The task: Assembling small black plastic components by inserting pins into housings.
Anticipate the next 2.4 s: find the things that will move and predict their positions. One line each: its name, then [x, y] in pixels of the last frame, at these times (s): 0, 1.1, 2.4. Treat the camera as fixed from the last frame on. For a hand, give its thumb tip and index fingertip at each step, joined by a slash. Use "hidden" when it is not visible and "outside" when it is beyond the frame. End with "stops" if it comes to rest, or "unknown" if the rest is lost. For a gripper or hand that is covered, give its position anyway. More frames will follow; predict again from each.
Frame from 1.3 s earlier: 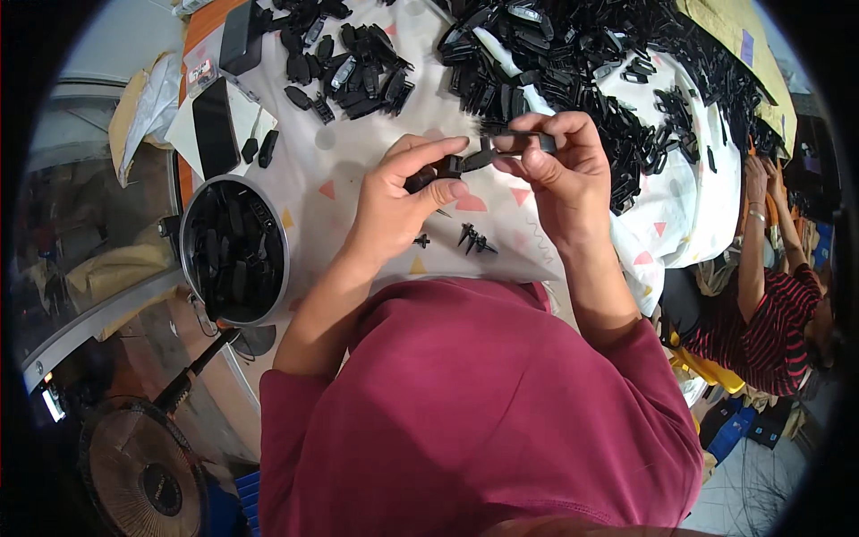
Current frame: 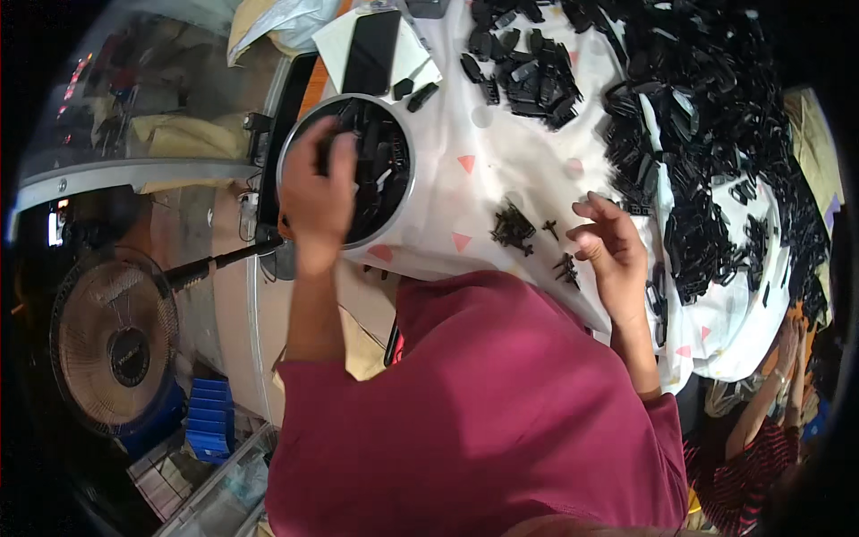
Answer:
round metal bowl: [349, 172] [234, 168] [372, 186]
left hand: [342, 137]/[332, 121] [200, 196]/[202, 203] [528, 17]/outside
right hand: [575, 233]/[575, 210] [580, 242]/[581, 228] [699, 226]/[718, 223]

